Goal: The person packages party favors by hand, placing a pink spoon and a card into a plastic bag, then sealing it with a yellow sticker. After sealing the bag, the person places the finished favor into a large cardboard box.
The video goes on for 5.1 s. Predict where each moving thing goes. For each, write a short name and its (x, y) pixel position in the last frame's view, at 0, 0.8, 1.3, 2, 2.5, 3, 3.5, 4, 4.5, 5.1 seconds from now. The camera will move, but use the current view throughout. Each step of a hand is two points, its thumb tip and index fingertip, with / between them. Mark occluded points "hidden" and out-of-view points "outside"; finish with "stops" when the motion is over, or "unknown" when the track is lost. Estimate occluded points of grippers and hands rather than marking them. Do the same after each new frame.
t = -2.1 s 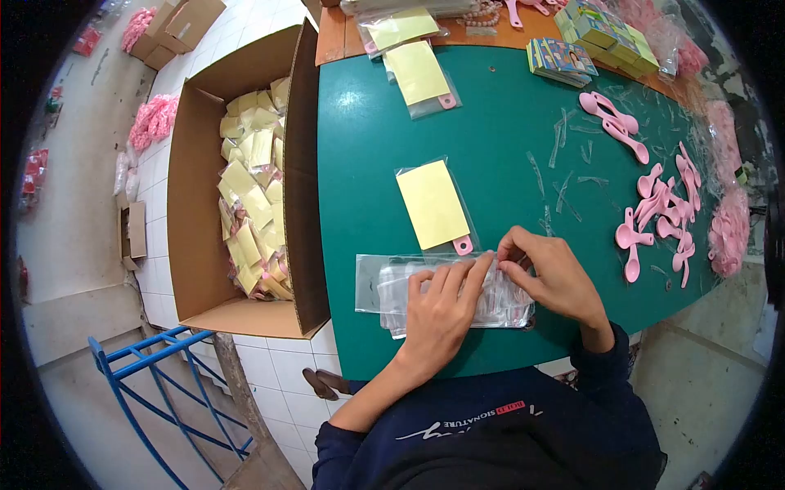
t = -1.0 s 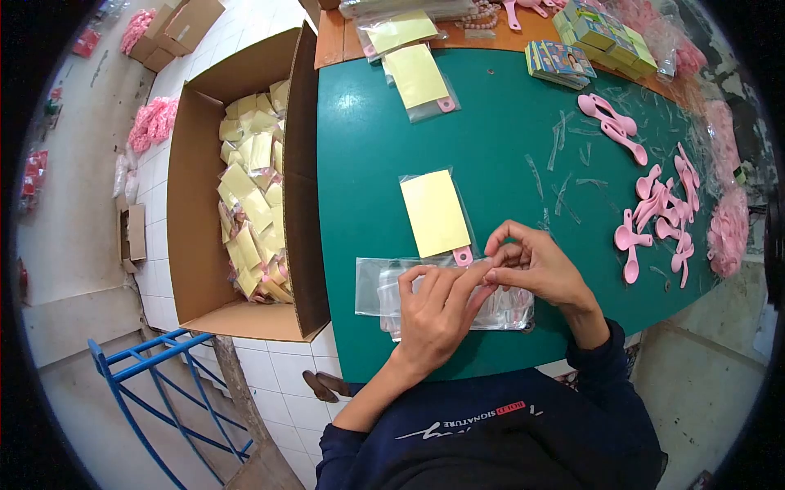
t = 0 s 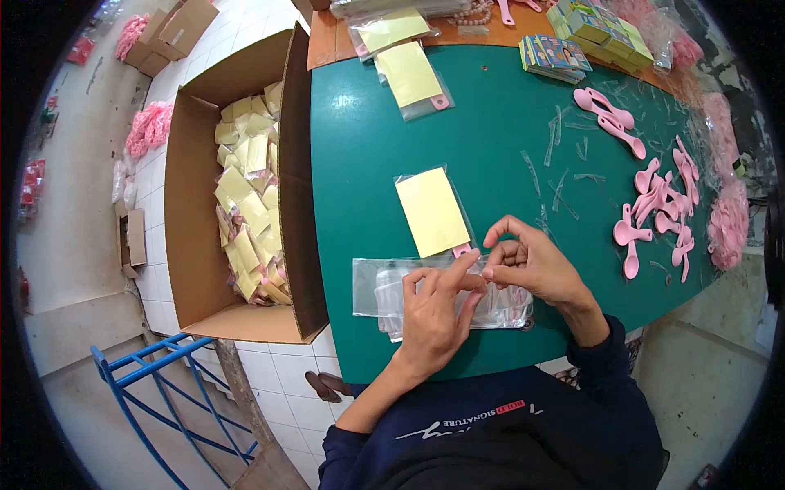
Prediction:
clear bag packed with yellow card and pink spoon: (437, 220) (438, 220) (439, 220) (440, 221) (442, 221) (446, 229) (445, 213) (433, 214) (424, 213) (422, 210)
thin clear plastic strip: hidden hidden hidden (442, 309) (408, 318) (487, 313) hidden hidden hidden hidden
left hand: (476, 294)/(474, 252) (475, 299)/(472, 278) (453, 313)/(440, 289) (406, 326)/(382, 304) (356, 318)/(317, 297) (477, 329)/(471, 304) (452, 282)/(466, 267) (423, 268)/(424, 261) (429, 275)/(419, 266) (422, 262)/(410, 250)
right hand: (485, 272)/(487, 248) (488, 272)/(490, 250) (494, 275)/(495, 254) (499, 273)/(500, 256) (504, 273)/(500, 258) (500, 321)/(488, 300) (611, 170)/(609, 131) (481, 259)/(482, 242) (468, 252)/(469, 248) (466, 232)/(468, 225)

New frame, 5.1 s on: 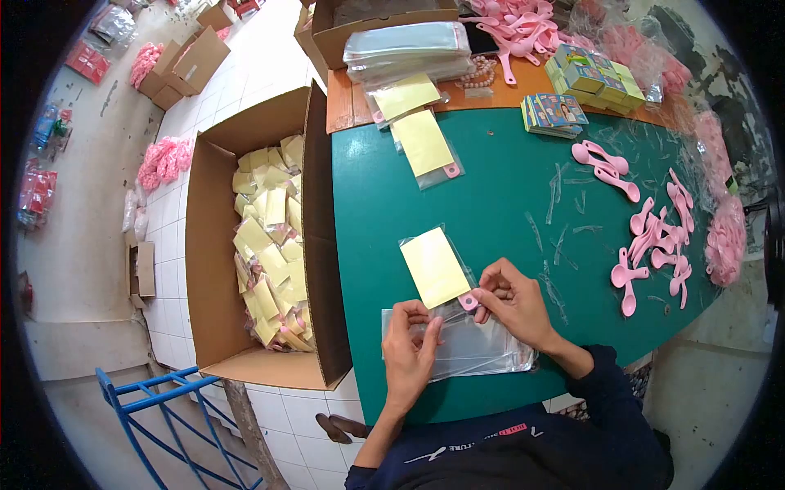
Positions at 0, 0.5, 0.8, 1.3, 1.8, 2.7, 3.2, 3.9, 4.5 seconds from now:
clear bag packed with yellow card and pink spoon: (438, 272) (385, 130) stops
pink plastic spoon: (618, 183) (618, 183) (602, 171) (622, 214) (534, 276) (452, 344) (440, 328) (463, 357) (461, 344)
picture card with yellow back: hidden hidden hidden hidden hidden (557, 109) (525, 176) (499, 336) (458, 328)
clear plastic bag: hidden hidden (477, 333) (469, 330) (460, 329) (452, 340) (454, 297) (476, 343) (468, 332)
left hand: (439, 319)/(428, 309) (425, 239)/(402, 191) (476, 326)/(478, 304) (468, 313)/(464, 302) (462, 309)/(450, 296) (441, 326)/(469, 322) (439, 276)/(464, 279) (485, 329)/(496, 300) (433, 347)/(427, 287)
right hand: (477, 292)/(479, 285) (492, 227)/(479, 192) (601, 173)/(602, 163) (619, 194)/(625, 186) (560, 256)/(562, 242) (571, 99)/(578, 105) (560, 155)/(554, 152) (522, 329)/(534, 308) (501, 329)/(517, 319)

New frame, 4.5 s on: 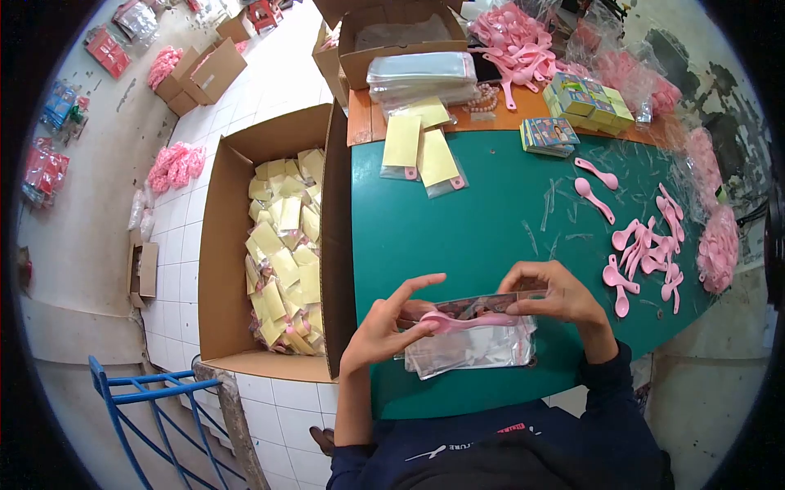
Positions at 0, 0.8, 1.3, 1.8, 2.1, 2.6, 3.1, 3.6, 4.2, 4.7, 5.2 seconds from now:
pink plastic spoon: (466, 322) hidden hidden (472, 317) (466, 324) (471, 337) (478, 339) (479, 334) (476, 342) (444, 216) (444, 216)
picture card with yellow back: (464, 310) (468, 272) (466, 280) (462, 280) (457, 287) (459, 300) (465, 303) (464, 297) (461, 305) (433, 185) (433, 185)
clear plastic bag: (472, 314) (469, 286) (467, 293) (462, 293) (457, 299) (461, 313) (466, 310) (465, 306) (462, 311) (435, 192) (435, 192)
left hand: (440, 329)/(436, 275) (447, 343)/(432, 302) (450, 339)/(440, 303) (442, 334)/(443, 312) (437, 344)/(445, 333) (444, 356)/(446, 341) (465, 354)/(455, 344) (457, 339)/(443, 331) (453, 346)/(448, 328) (441, 249)/(430, 226) (483, 316)/(483, 294)
right hand: (502, 309)/(515, 301) (470, 355)/(469, 339) (462, 364)/(462, 351) (555, 328)/(558, 316) (646, 215)/(648, 199) (490, 346)/(487, 338) (494, 341)/(496, 336) (497, 328)/(498, 327) (494, 337)/(489, 312) (602, 208)/(600, 191) (607, 215)/(609, 200)

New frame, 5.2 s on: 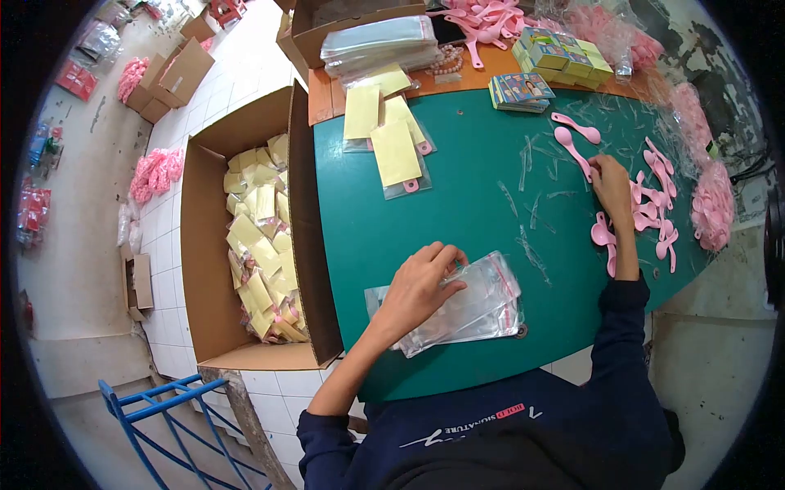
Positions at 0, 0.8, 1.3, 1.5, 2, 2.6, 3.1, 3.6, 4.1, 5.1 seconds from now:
pink plastic spoon: (575, 151) (512, 243) (502, 245) (497, 252) (499, 252) (473, 278) (433, 283) (409, 307) (433, 283) (455, 300)
picture card with yellow back: hidden hidden hidden hidden hidden hidden hidden (522, 88) (491, 224) (455, 280)
clear plastic bag: (460, 294) (447, 286) (448, 288) (448, 288) (450, 286) (456, 281) (436, 288) (427, 283) (445, 272) (461, 283)
left hand: (462, 286)/(459, 264) (453, 256)/(456, 248) (462, 278)/(457, 244) (463, 283)/(460, 249) (466, 274)/(461, 240) (469, 267)/(472, 237) (418, 266)/(452, 238) (415, 263)/(437, 277) (427, 246)/(445, 247) (434, 306)/(420, 238)
right hand: (591, 170)/(592, 155) (538, 235)/(540, 222) (545, 216)/(538, 212) (538, 218)/(533, 216) (535, 222)/(535, 219) (501, 237)/(499, 231) (623, 104)/(617, 104) (538, 84)/(549, 87) (529, 203)/(521, 186) (500, 274)/(506, 263)

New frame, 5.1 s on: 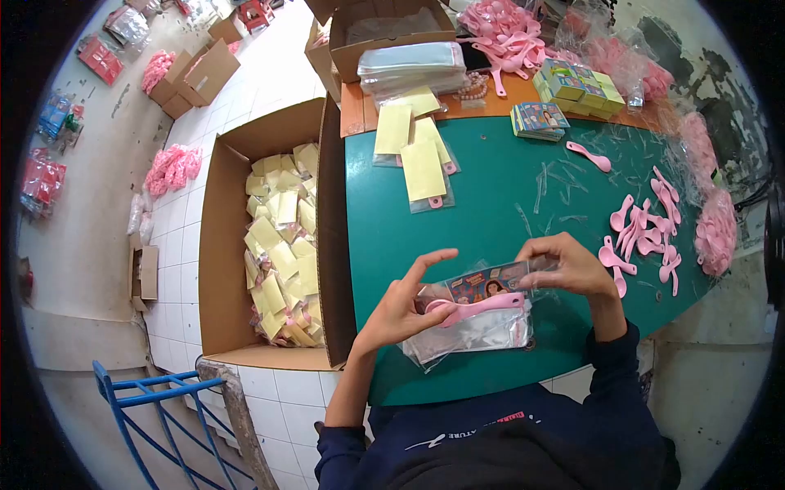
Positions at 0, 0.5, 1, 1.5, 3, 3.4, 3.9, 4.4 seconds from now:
picture card with yellow back: (476, 288) (466, 290) (451, 274) (452, 278) (448, 278) (448, 276) (451, 279) (454, 285)
clear plastic bag: (481, 292) (474, 292) (453, 287) (454, 290) (450, 291) (449, 290) (455, 296) (455, 291)
left hand: (455, 312)/(445, 249) (446, 302)/(419, 239) (435, 332)/(415, 293) (441, 342)/(430, 305) (445, 335)/(439, 306) (441, 336)/(439, 312) (425, 342)/(414, 310) (448, 336)/(443, 330)
right hand: (517, 284)/(522, 275) (511, 287)/(515, 279) (478, 347)/(470, 323) (466, 363)/(464, 346) (476, 357)/(473, 345) (626, 205)/(626, 192) (479, 326)/(479, 317) (483, 319)/(486, 316)

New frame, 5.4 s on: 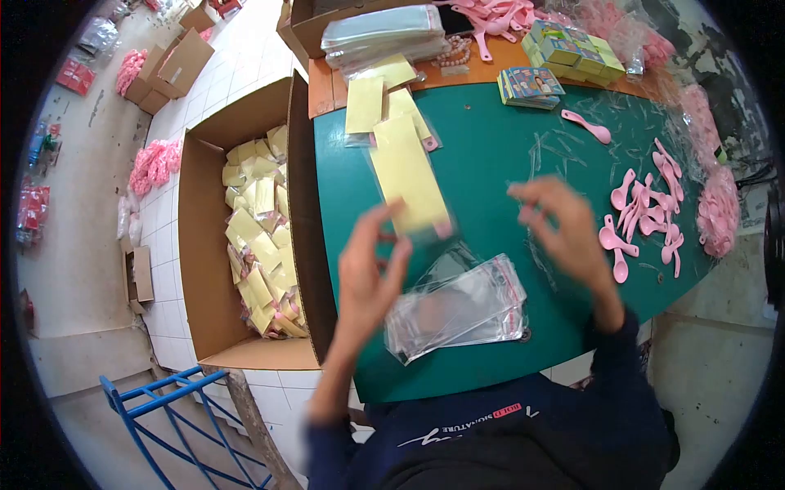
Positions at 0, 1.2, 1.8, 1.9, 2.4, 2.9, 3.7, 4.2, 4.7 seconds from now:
pink plastic spoon: (442, 228) (392, 142) stops
pink plastic spoon: (587, 125) (494, 247) (455, 277) (453, 269) (409, 279) (407, 287) (400, 308) (426, 303) (439, 310)
picture card with yellow back: (413, 196) (381, 109) stops
picture card with yellow back: hidden hidden hidden hidden (529, 80) (531, 79) (484, 231) (472, 282) (452, 281)
clear plastic bag: (416, 202) (381, 114) stops
clear plastic bag: hidden (437, 300) (442, 282) (439, 273) (441, 245) (437, 249) (419, 273) (452, 288) (455, 285)
left hand: (409, 245)/(395, 203) (446, 289)/(439, 251) (447, 278)/(443, 239) (436, 267)/(444, 240) (403, 238)/(439, 236) (405, 243)/(436, 244) (406, 255)/(436, 259) (436, 275)/(448, 266) (429, 290)/(430, 237)
right hand: (528, 215)/(518, 194) (537, 226)/(531, 202) (487, 250)/(485, 224) (490, 246)/(494, 221) (541, 62)/(546, 69) (550, 67)/(556, 64) (517, 215)/(521, 203) (493, 274)/(503, 252) (476, 265)/(484, 250)

